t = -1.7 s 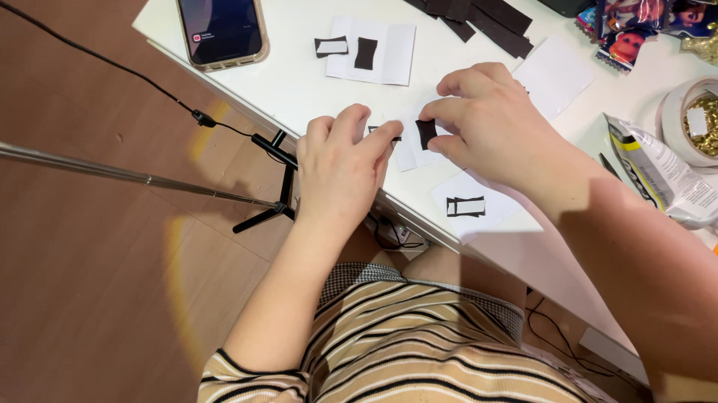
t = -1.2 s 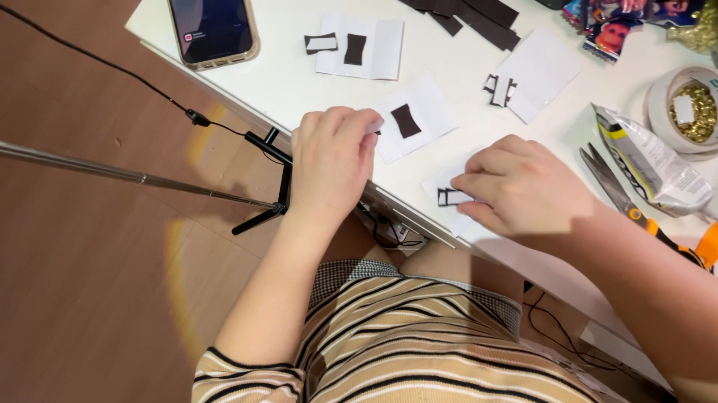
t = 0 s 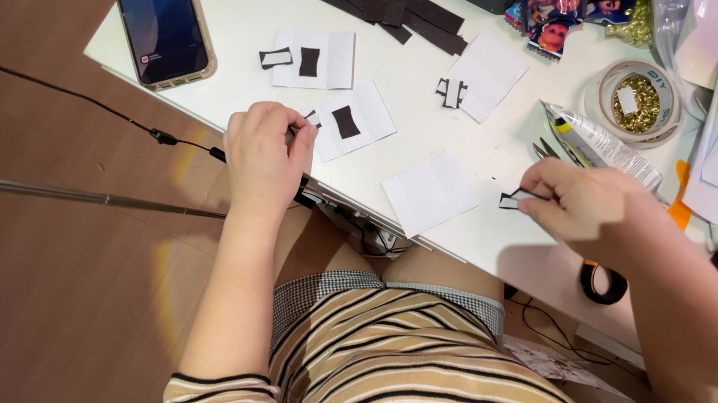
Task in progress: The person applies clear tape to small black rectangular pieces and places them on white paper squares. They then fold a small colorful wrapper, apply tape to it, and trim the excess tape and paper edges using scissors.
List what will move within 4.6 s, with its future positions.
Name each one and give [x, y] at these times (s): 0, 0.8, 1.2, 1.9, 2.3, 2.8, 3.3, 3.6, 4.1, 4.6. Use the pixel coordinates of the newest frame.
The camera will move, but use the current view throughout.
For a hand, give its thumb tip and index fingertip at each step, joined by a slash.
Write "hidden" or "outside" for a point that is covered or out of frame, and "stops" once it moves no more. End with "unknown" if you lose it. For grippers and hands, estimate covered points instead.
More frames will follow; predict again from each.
black cutout piece with tape: [523, 198] [534, 187] [506, 224] [488, 206] [486, 212] [479, 215] [475, 216] [466, 214] [449, 218] [441, 201]
left hand: [308, 129]/[301, 131] [423, 210]/[425, 203] [508, 238]/[498, 234] [476, 227]/[475, 231] [479, 234]/[480, 238] [466, 232]/[470, 243] [468, 233]/[468, 238] [441, 230]/[451, 224] [427, 213]/[423, 221] [417, 207]/[422, 197]
right hand: [530, 203]/[538, 196] [536, 199]/[536, 183] [517, 226]/[511, 217] [497, 215]/[499, 198] [498, 225]/[497, 213] [492, 235]/[492, 222] [488, 231]/[485, 220] [598, 165]/[584, 161] [474, 225]/[471, 230] [456, 192]/[460, 169]

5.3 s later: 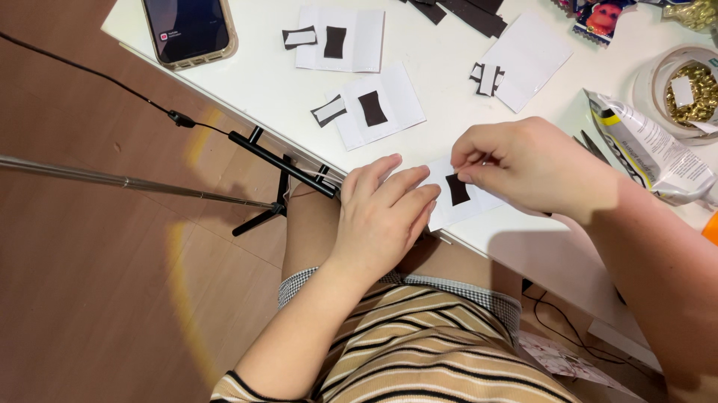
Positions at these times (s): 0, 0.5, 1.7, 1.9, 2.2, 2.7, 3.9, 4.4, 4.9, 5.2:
black cutout piece with tape: [458, 188] [457, 192] [470, 181] stops
black cutout piece with tape: [488, 79] [488, 79] [488, 79] [488, 79] [503, 87] [528, 121] [546, 177] [546, 184] [540, 188] [541, 192]
left hand: [431, 197]/[434, 192] [426, 199]/[447, 193] [461, 168]/[458, 170] [477, 105]/[486, 102] [489, 92]/[499, 80] [531, 137]/[528, 105] [535, 185]/[538, 182] [535, 196]/[540, 197] [538, 196]/[537, 201] [533, 201]/[540, 203]
right hand: [471, 172]/[464, 174] [458, 176]/[448, 177] [528, 181]/[528, 160] [515, 187]/[514, 171] [528, 186]/[529, 175] [550, 169]/[546, 165] [549, 179]/[563, 178] [553, 185]/[555, 190] [550, 192]/[544, 195] [550, 196]/[542, 194]

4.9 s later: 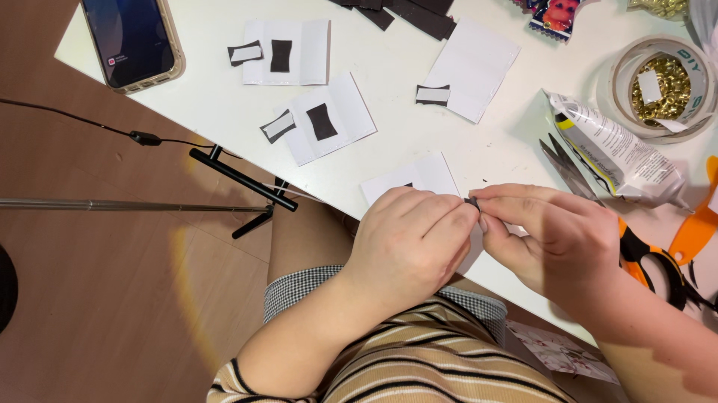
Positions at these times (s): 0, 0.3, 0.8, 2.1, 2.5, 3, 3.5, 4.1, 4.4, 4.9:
black cutout piece with tape: [472, 204] [475, 207] [471, 211] [486, 223] [492, 236] [614, 134] [511, 123] [467, 88] [464, 89] [462, 93]
black cutout piece with tape: [433, 95] [433, 95] [433, 95] [433, 95] [433, 95] [441, 88] [433, 88] [413, 70] stops
white paper rectangle: [472, 69] [472, 69] [472, 69] [472, 69] [472, 69] [476, 68] [475, 86] [469, 96] stops
left hand: [463, 214]/[464, 219] [461, 219]/[467, 221] [459, 220]/[461, 227] [455, 227]/[460, 221] [466, 230]/[470, 233] [419, 123]/[460, 97] [411, 104]/[417, 127] [410, 101]/[424, 114] stops
right hand: [491, 205]/[482, 209] [491, 209]/[481, 207] [481, 217]/[476, 213] [623, 148]/[621, 108] [531, 243]/[529, 237] [662, 139]/[663, 133] [542, 110]/[537, 108] [490, 70]/[488, 90] [497, 67]/[489, 89] [480, 72]/[480, 85]

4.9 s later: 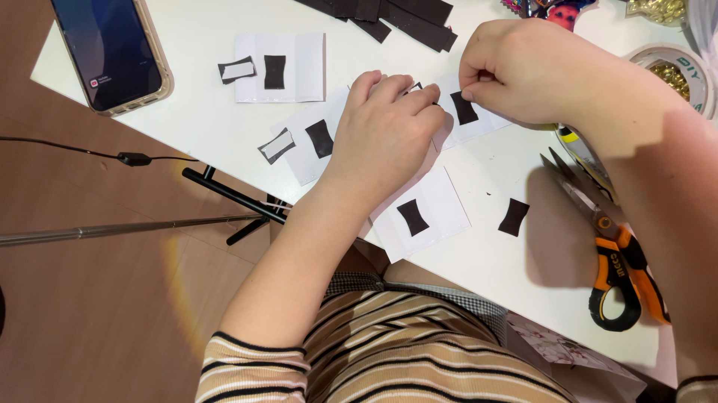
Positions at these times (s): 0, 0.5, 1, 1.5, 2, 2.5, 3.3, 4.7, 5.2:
black cutout piece with tape: [415, 88] [415, 86] [390, 98] [390, 108] stops
black cutout piece with tape: [237, 71] [237, 71] [237, 71] [237, 71] [237, 71] [241, 69] hidden [200, 93] [200, 93]
colorful paper wrapper with white back: [280, 68] [280, 68] [280, 68] [280, 68] [280, 68] [280, 68] [283, 72] [461, 212] [468, 215]
left hand: [415, 117]/[428, 130] [413, 115]/[423, 130] [394, 126]/[408, 110] [282, 202]/[297, 187] [260, 198]/[268, 178] [229, 69]/[236, 47] [204, 67]/[197, 84] [390, 175]/[435, 192] [461, 265]/[454, 218]
right hand: [481, 86]/[481, 98] [473, 104]/[468, 107] [467, 110]/[462, 108] [502, 102]/[495, 102] [417, 275]/[423, 250] [394, 368]/[402, 346] [395, 355]/[405, 335] [503, 256]/[498, 256] [488, 245]/[482, 224]

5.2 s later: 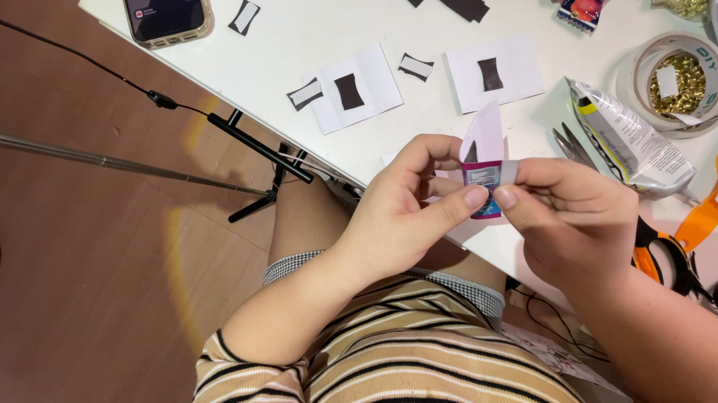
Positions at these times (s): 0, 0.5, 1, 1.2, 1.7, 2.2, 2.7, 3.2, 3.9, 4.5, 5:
colorful paper wrapper with white back: [485, 162] [480, 163] [487, 170] [488, 170] [485, 174] [483, 149] [476, 171] [470, 175] [467, 175] [489, 173] [487, 169]
left hand: [477, 195]/[472, 157] [460, 187]/[475, 145] [460, 188]/[481, 144] [462, 187]/[482, 144] [459, 192]/[483, 151] [442, 170]/[443, 154] [436, 188]/[432, 177] [428, 184]/[422, 189] [415, 174]/[413, 178] [446, 206]/[435, 213] [407, 195]/[437, 201]
right hand: [501, 192]/[496, 174] [490, 193]/[503, 189] [501, 196]/[487, 190] [511, 194]/[481, 186] [511, 191]/[478, 180] [485, 197]/[555, 94] [479, 200]/[528, 110] [476, 208]/[524, 112] [477, 211]/[521, 115] [479, 207]/[527, 105] [487, 194]/[529, 103]

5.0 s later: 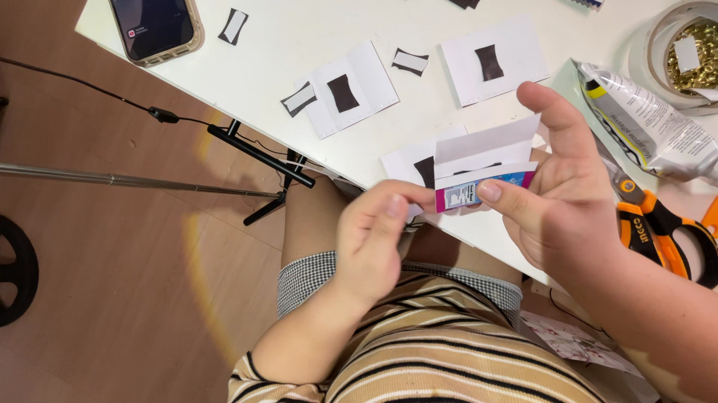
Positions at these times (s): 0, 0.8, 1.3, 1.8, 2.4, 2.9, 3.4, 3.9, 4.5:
colorful paper wrapper with white back: [484, 166] [463, 195] [457, 190] [436, 190] [380, 184] [386, 198] [420, 201] [503, 198] [472, 177]
roll of tape: [682, 58] [682, 58] [682, 58] [682, 58] [692, 46] [696, 47] [681, 21] [568, 158] [651, 125]
left hand: [398, 199]/[432, 202] [452, 233]/[459, 224] [450, 231]/[434, 247] [429, 227]/[421, 234] [369, 213]/[368, 184] [360, 218]/[368, 226] [388, 217]/[400, 212] [464, 209]/[475, 193] [438, 195]/[447, 198]
right hand: [485, 192]/[526, 93] [466, 231]/[490, 129] [506, 182]/[498, 116] [475, 200]/[496, 127] [710, 99]/[683, 58] [707, 63]/[706, 60] outside [570, 205]/[555, 184] [553, 173]/[554, 162]

